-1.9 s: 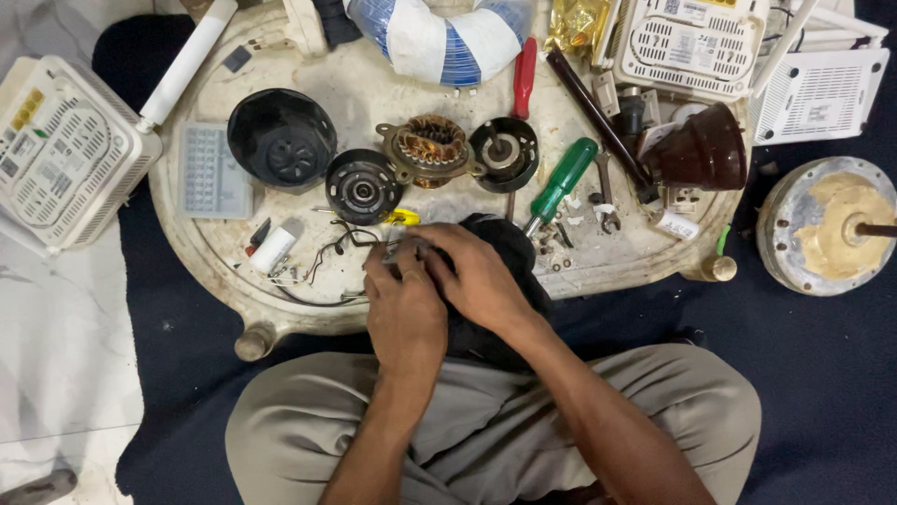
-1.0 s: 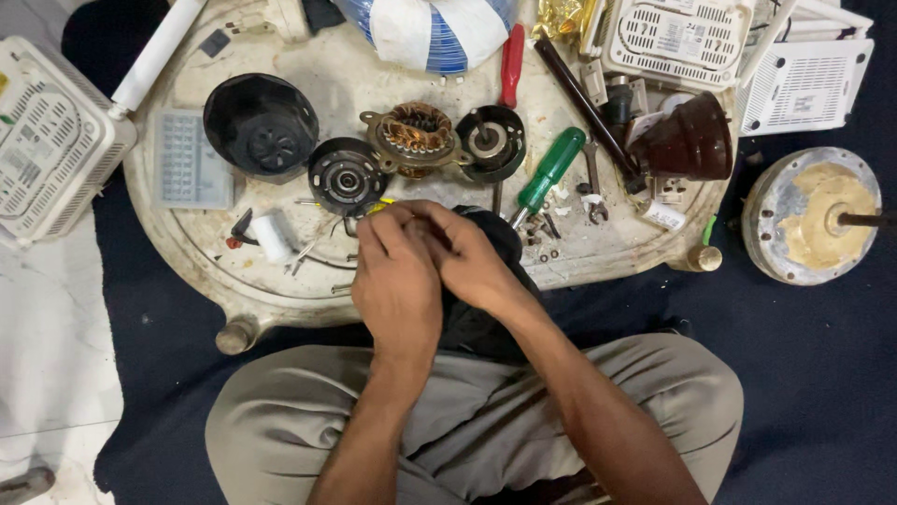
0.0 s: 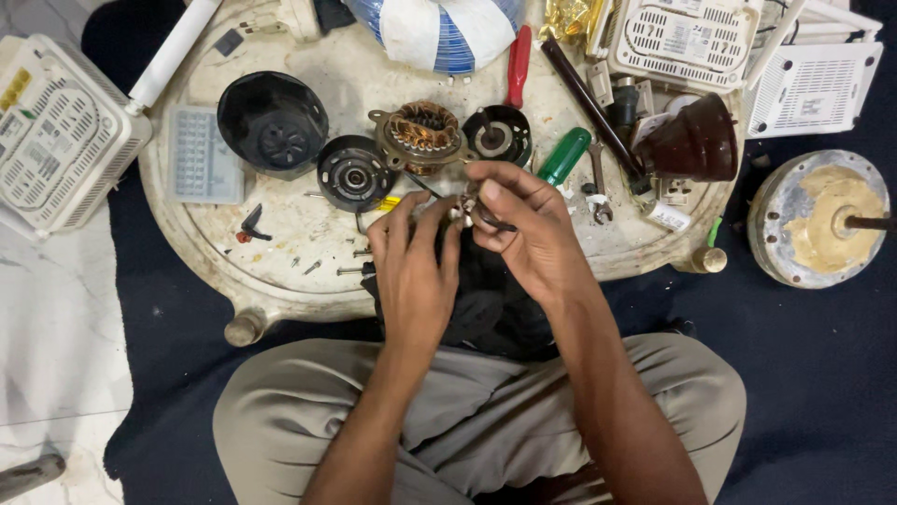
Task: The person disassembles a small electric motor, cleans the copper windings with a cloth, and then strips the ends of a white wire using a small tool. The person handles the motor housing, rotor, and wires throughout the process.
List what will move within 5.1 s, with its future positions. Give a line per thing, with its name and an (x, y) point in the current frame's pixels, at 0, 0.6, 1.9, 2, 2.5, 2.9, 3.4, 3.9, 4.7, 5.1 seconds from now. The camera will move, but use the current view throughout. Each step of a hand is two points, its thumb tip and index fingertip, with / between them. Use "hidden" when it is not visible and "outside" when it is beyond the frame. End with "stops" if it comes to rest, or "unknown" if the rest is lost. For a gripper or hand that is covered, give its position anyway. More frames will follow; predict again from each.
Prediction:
white cylindrical capacitor with two white leads: (400, 223) (440, 213) (417, 261) (415, 265) (422, 272) (415, 276) (413, 265) (406, 259) (400, 256) (406, 235)
bundle of thin black and red wires: (469, 212) (504, 181) (509, 187) (510, 188) (526, 196) (514, 208) (479, 221) (460, 217) (455, 217) (478, 203)
left hand: (456, 226)/(448, 193) (427, 208)/(428, 195) (419, 201)/(441, 202) (419, 201)/(443, 197) (442, 221)/(451, 203) (437, 232)/(456, 225) (447, 227)/(452, 211) (387, 192)/(392, 174) (381, 183)/(387, 181) (446, 207)/(443, 196)
right hand: (491, 189)/(475, 175) (564, 163)/(528, 154) (537, 177)/(508, 155) (538, 177)/(507, 150) (535, 192)/(537, 161) (551, 184)/(574, 167) (498, 231)/(484, 210) (490, 232)/(482, 217) (470, 244)/(465, 232) (499, 219)/(498, 210)

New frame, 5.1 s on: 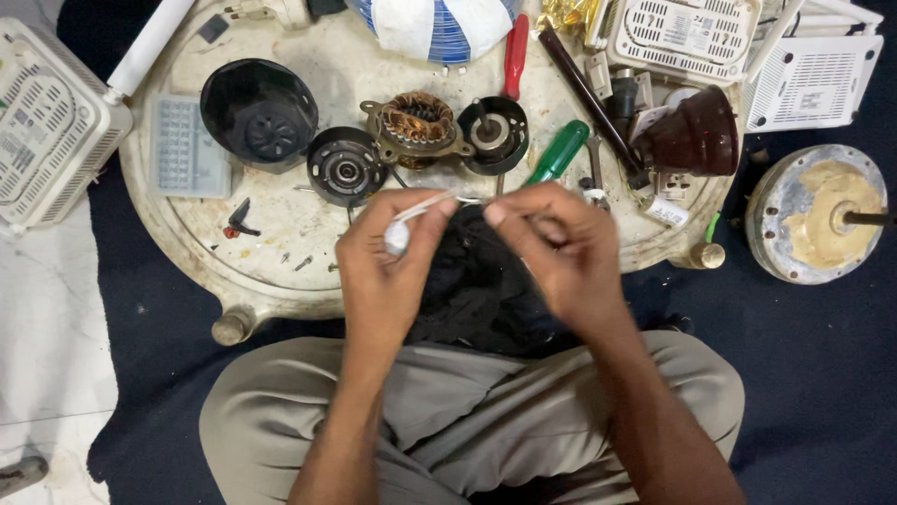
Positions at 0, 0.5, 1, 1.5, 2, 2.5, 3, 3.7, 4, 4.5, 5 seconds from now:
white cylindrical capacitor with two white leads: (398, 238) (416, 256) (444, 249) (471, 223) (486, 256) (521, 236) (533, 237) (534, 242) (541, 239) stops
bundle of thin black and red wires: (474, 205) (532, 234) (404, 203) stops
left hand: (441, 209)/(437, 197) (455, 222)/(464, 199) (424, 204)/(454, 180) (432, 204)/(451, 175) (477, 239)/(476, 192) (453, 216)/(457, 200) (461, 224)/(461, 186) (466, 226)/(462, 205) (463, 223)/(459, 202) (460, 222)/(452, 205) (463, 221)/(453, 206)
right hand: (495, 221)/(495, 211) (537, 193)/(511, 182) (448, 268)/(450, 201) (485, 253)/(477, 199) (477, 275)/(460, 223) (488, 227)/(485, 220) (507, 226)/(500, 224) (489, 229)/(493, 205) (493, 215)/(499, 201) (503, 211)/(504, 197) (496, 214)/(490, 196)

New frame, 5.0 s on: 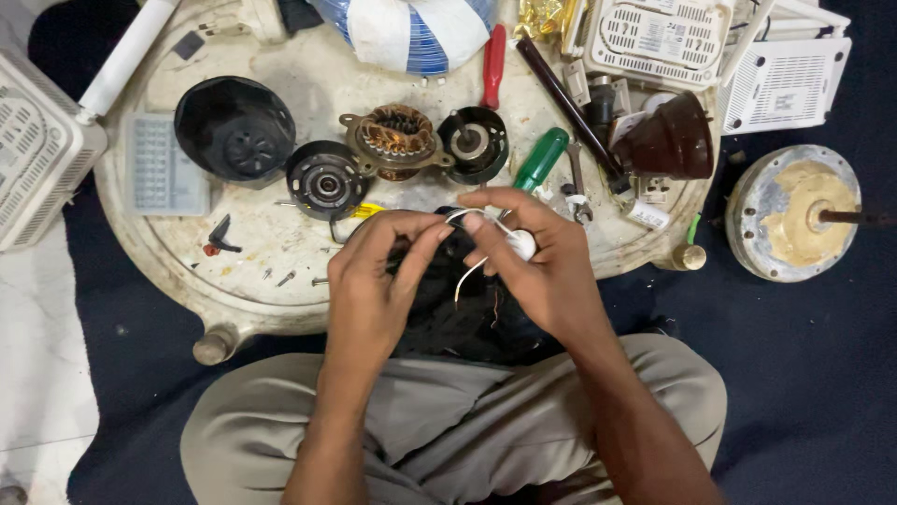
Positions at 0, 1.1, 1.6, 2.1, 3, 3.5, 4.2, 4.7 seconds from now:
white cylindrical capacitor with two white leads: (520, 245) (562, 230) (553, 232) (558, 228) (523, 268) (524, 263) (514, 253) (506, 251)
left hand: (442, 234)/(430, 219) (477, 265)/(471, 248) (487, 278)/(479, 263) (463, 262)/(454, 246) (439, 247)/(428, 230) (433, 246)/(428, 234) (425, 236)/(414, 223) (433, 241)/(412, 217)
right hand: (474, 225)/(469, 207) (521, 192)/(518, 179) (514, 195)/(513, 182) (519, 189)/(517, 176) (471, 243)/(476, 220) (471, 237)/(476, 217) (467, 229)/(470, 214) (457, 234)/(460, 216)

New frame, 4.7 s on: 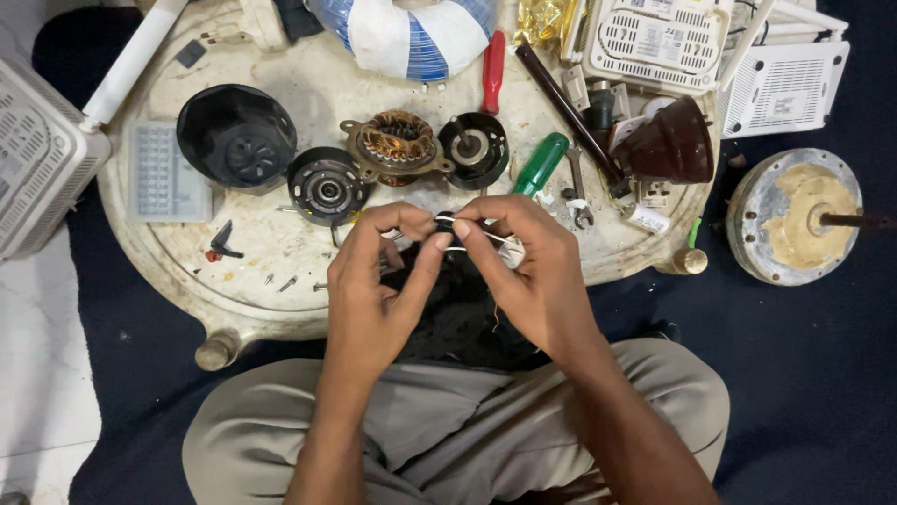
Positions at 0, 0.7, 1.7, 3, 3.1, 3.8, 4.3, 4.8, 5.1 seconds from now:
white cylindrical capacitor with two white leads: (510, 251) (500, 258) (497, 255) (501, 260) (505, 254) (518, 264) (510, 272) (506, 259) (510, 261)
left hand: (438, 240)/(418, 216) (434, 243)/(422, 227) (427, 242)/(421, 231) (423, 249)/(410, 237) (432, 255)/(425, 248) (435, 256)/(424, 241) (428, 251)/(412, 239) (438, 271)/(435, 259) (431, 247)/(419, 237)
right hand: (462, 233)/(465, 216) (457, 243)/(460, 224) (449, 243)/(450, 230) (452, 246)/(460, 232) (454, 246)/(459, 232) (457, 255)/(464, 243) (451, 261)/(455, 242) (461, 262)/(461, 249) (456, 254)/(456, 241)

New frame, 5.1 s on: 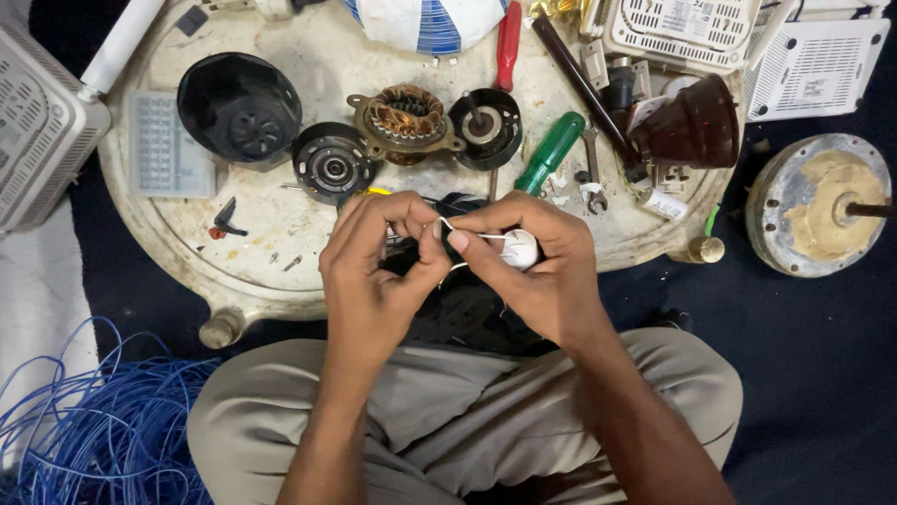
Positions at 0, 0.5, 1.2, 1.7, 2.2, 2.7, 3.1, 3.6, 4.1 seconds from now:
white cylindrical capacitor with two white leads: (519, 248) (515, 243) (518, 242) (522, 245) (520, 238) (522, 245) (515, 246) (532, 235) (532, 236)
left hand: (436, 233)/(424, 222) (448, 249)/(446, 236) (443, 248)/(445, 237) (445, 226)/(433, 214) (449, 241)/(447, 233) (440, 238)/(424, 218) (443, 238)/(437, 227) (463, 251)/(455, 235) (461, 246)/(455, 234)
right hand: (462, 240)/(462, 227) (468, 237)/(466, 229) (473, 241)/(474, 233) (469, 233)/(477, 225) (471, 232)/(476, 221) (476, 237)/(479, 227) (471, 241)/(470, 231) (488, 229)/(490, 218) (490, 228)/(490, 218)

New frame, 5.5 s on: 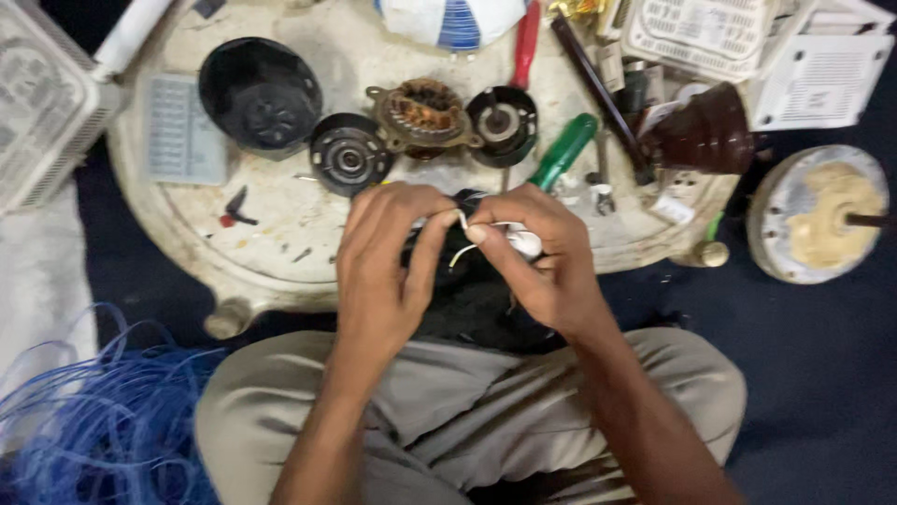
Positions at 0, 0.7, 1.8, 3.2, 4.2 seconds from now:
white cylindrical capacitor with two white leads: (524, 243) (514, 223) (512, 235) (501, 245) (514, 243)
left hand: (446, 216)/(441, 207) (433, 214)/(429, 194) (437, 214)/(433, 194) (425, 220)/(418, 203) (440, 238)/(431, 224)
right hand: (480, 234)/(481, 224) (471, 214)/(466, 203) (463, 216)/(463, 201) (451, 230)/(454, 214) (459, 230)/(463, 214)

